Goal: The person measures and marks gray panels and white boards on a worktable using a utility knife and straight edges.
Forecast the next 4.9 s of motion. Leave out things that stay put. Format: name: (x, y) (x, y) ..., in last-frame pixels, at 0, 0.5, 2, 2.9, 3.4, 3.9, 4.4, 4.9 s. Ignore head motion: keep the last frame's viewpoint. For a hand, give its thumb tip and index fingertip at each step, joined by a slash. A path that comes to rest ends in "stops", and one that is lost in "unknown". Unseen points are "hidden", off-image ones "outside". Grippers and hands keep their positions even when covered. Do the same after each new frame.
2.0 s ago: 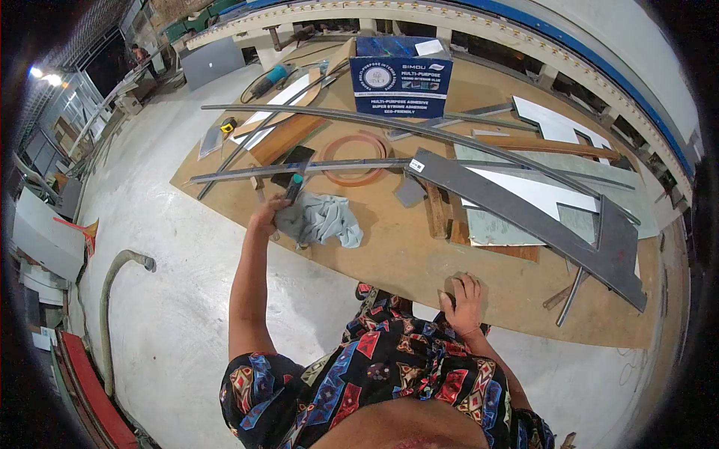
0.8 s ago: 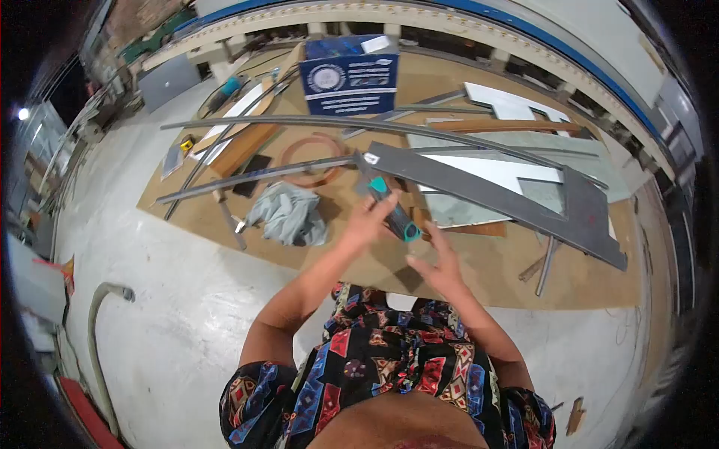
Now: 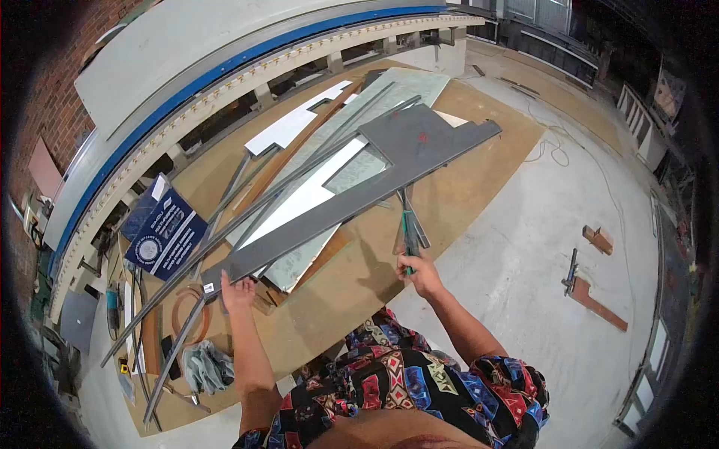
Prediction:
teal and black utility knife: (409, 230) (425, 235) (495, 135) (549, 163) (521, 192) (452, 198) (355, 257) (228, 325)
gray L-shaped panel: (365, 193) (361, 192) (371, 214) (384, 218) (366, 215) (370, 211) (359, 216) (385, 194)
left hand: (220, 270)/(236, 271) (211, 271)/(218, 267) (202, 332)/(189, 302) (188, 359)/(194, 308) (181, 334)/(189, 300) (188, 329)/(196, 300) (191, 324)/(201, 295) (198, 314)/(206, 294)
right hand: (401, 258)/(400, 252) (431, 255)/(425, 255) (493, 147)/(486, 138) (549, 170)/(536, 165) (514, 215)/(518, 206) (453, 218)/(458, 201) (371, 281)/(368, 256) (252, 341)/(235, 315)

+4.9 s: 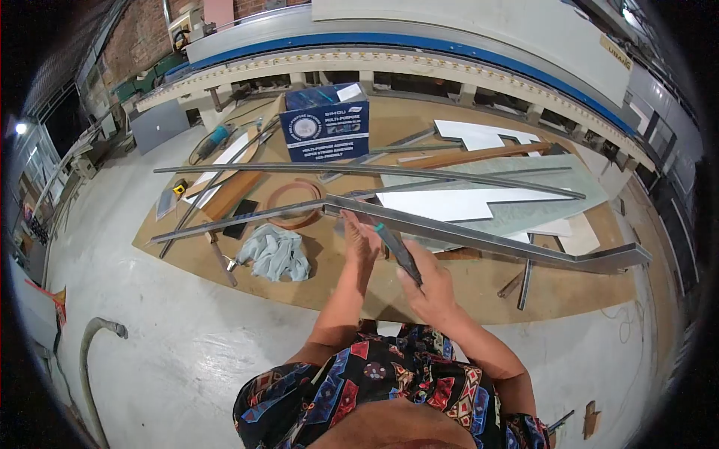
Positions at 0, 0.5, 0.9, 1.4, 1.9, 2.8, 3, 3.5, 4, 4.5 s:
teal and black utility knife: (393, 245) (423, 246) (578, 274) (598, 286) (568, 308) (532, 265) (506, 260) (493, 251) (489, 244) (484, 248)
gray L-shaped panel: (511, 247) (511, 247) (500, 250) (497, 255) (486, 244) (497, 258) (479, 258) (464, 253) (464, 249) (444, 253)
left hand: (341, 211)/(360, 202) (341, 217)/(363, 209) (336, 228)/(363, 212) (334, 248)/(369, 209) (328, 250)/(370, 198) (258, 220)/(270, 210) (228, 230)/(238, 223) (179, 233)/(184, 233) (204, 239)/(211, 237) (213, 254)/(220, 241)
right hand: (402, 273)/(410, 242) (428, 272)/(435, 249) (570, 286)/(569, 286) (589, 296)/(592, 290) (563, 317)/(558, 311) (530, 273)/(522, 269) (505, 267)/(496, 264) (492, 257)/(481, 252) (489, 247)/(477, 247) (482, 255)/(474, 253)

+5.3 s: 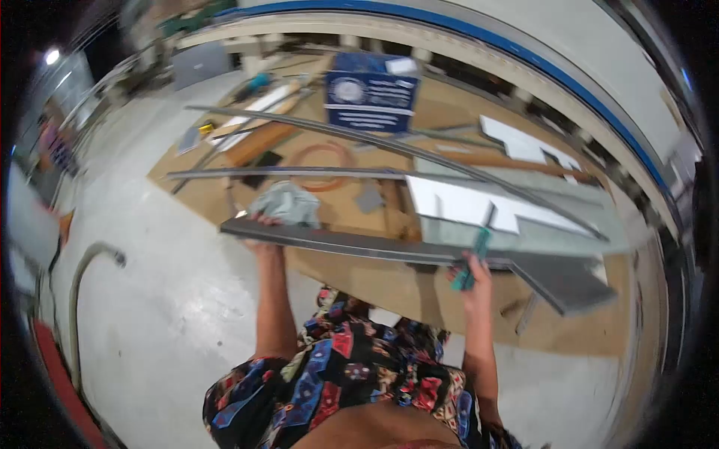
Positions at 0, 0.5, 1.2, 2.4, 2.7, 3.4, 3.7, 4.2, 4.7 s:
teal and black utility knife: (479, 247) (473, 248) (577, 313) (591, 303) (619, 308) (595, 302) (619, 313) (544, 311) (500, 286)
gray L-shaped panel: (421, 253) (451, 257) hidden (460, 249) (458, 250) stops
right hand: (475, 257)/(469, 253) (468, 259)/(464, 256) (576, 329)/(576, 321) (591, 318)/(591, 308) (620, 310)/(616, 314) (594, 317)/(598, 304) (608, 329)/(619, 320) (526, 331)/(550, 318) (487, 308)/(506, 291)

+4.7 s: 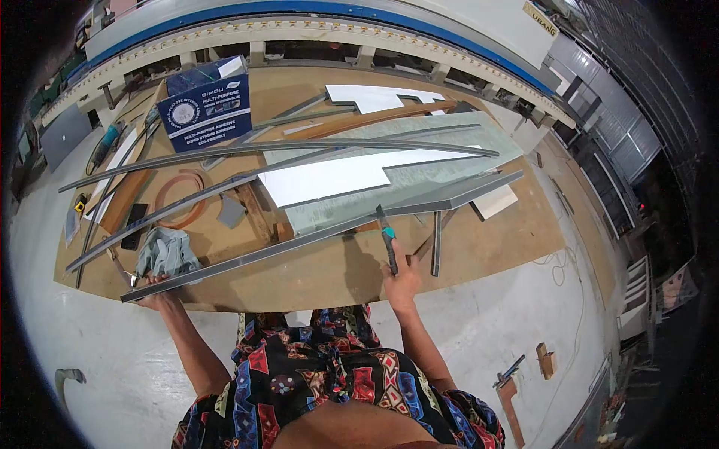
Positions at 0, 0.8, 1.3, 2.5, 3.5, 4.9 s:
teal and black utility knife: (389, 241) (532, 214) (499, 207) (486, 199) (527, 245) (461, 208)
left hand: (132, 293)/(147, 278) (130, 286)/(142, 275) (134, 278)/(142, 277) (131, 284)/(139, 280) (129, 281)/(141, 278) (97, 265)/(103, 267)
right hand: (386, 267)/(397, 244) (537, 225)/(531, 216) (507, 211)/(500, 207) (491, 205)/(490, 197) (526, 253)/(527, 247) (466, 221)/(471, 210)

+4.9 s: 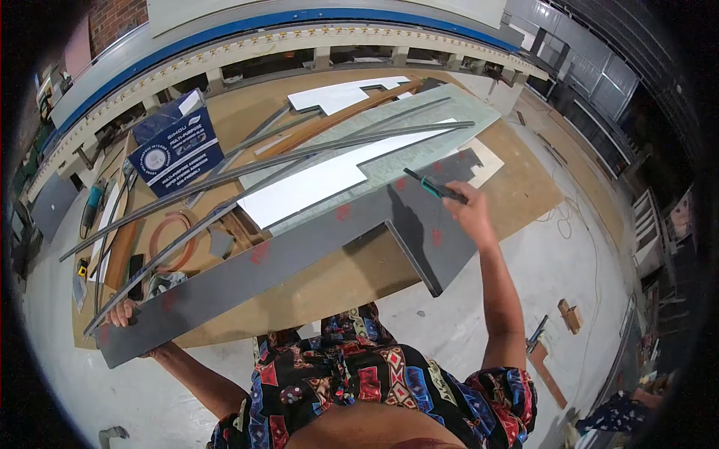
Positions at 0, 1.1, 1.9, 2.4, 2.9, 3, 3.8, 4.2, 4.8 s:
teal and black utility knife: (438, 189) (249, 257) (292, 239) (426, 185) (383, 249) (381, 242) (375, 226) (393, 220) (427, 196)
gray L-shaped panel: (326, 233) (208, 310) (216, 310) (319, 245) (332, 235) (333, 235) (343, 233) (358, 233) (383, 222)
left hand: (107, 324)/(112, 324) (126, 341)/(122, 333) (132, 341)/(132, 336) (131, 310)/(132, 304) (135, 306)/(138, 290) (134, 309)/(138, 290) (121, 361)/(119, 325) (120, 382)/(117, 354) (182, 352)/(173, 320)
right hand: (446, 201)/(449, 188) (264, 254)/(262, 239) (303, 226)/(300, 222) (429, 203)/(424, 194) (381, 264)/(369, 255) (376, 256)/(368, 249) (364, 236)/(361, 234) (383, 228)/(380, 228) (418, 200)/(420, 200)

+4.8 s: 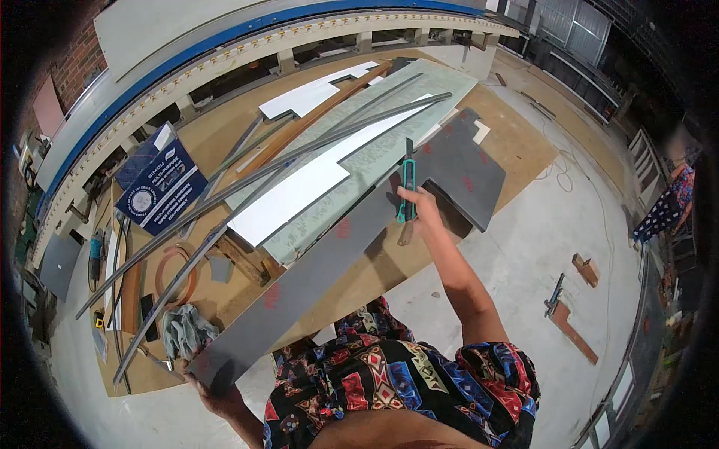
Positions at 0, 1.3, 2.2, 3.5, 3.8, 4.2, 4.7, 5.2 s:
teal and black utility knife: (409, 183) (426, 201) (428, 206) (411, 207) stops
gray L-shaped panel: (365, 221) (384, 212) (394, 207) stops
white stepped board with gray edge: (322, 171) (322, 171) (322, 171) (322, 171) (319, 172) (320, 160) (340, 160) (330, 211)
left hand: (197, 383)/(185, 355) (261, 336)/(245, 321) (294, 314)/(281, 303) (247, 253)/(237, 233) (252, 249)/(251, 223) (249, 237)/(247, 217) (265, 242)/(259, 229) (233, 322)/(229, 316)
right hand: (400, 189)/(402, 188) (419, 204)/(417, 206) (421, 211)/(417, 212) (406, 225)/(412, 229) stops

